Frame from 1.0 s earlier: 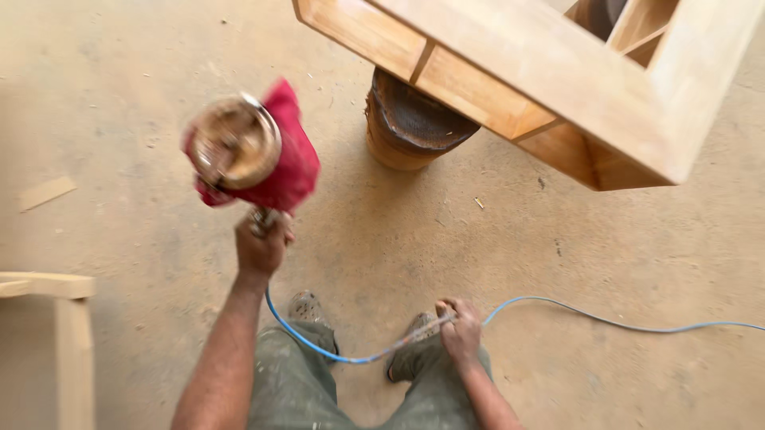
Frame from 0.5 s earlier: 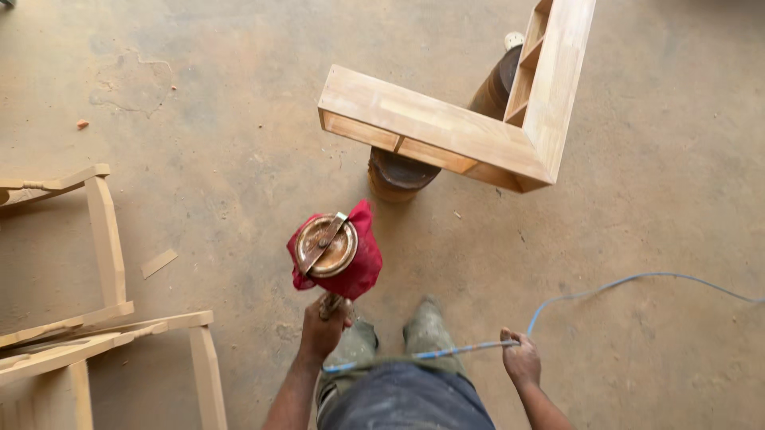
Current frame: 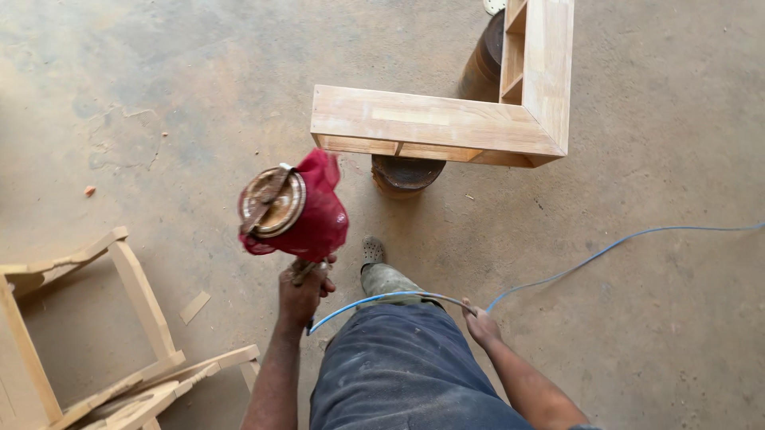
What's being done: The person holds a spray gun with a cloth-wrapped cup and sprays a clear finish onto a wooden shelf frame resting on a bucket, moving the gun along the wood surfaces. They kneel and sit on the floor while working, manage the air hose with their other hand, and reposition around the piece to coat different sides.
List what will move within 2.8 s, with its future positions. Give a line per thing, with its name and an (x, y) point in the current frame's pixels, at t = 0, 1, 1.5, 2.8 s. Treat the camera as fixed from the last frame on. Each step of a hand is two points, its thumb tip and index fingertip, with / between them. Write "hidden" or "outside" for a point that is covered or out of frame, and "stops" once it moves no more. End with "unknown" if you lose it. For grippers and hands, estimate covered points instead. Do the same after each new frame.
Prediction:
spray gun with red cloth-wrapped cup: (293, 215) (186, 115) (178, 106) (208, 94)
blue air hose: (471, 309) (277, 318) (228, 349) (195, 349)
left hand: (321, 267)/(329, 258) (168, 157)/(172, 162) (165, 153)/(169, 161) (191, 134)/(199, 138)
right hand: (455, 288)/(461, 309) (280, 308)/(251, 322) (247, 323)/(249, 338) (214, 318)/(222, 334)

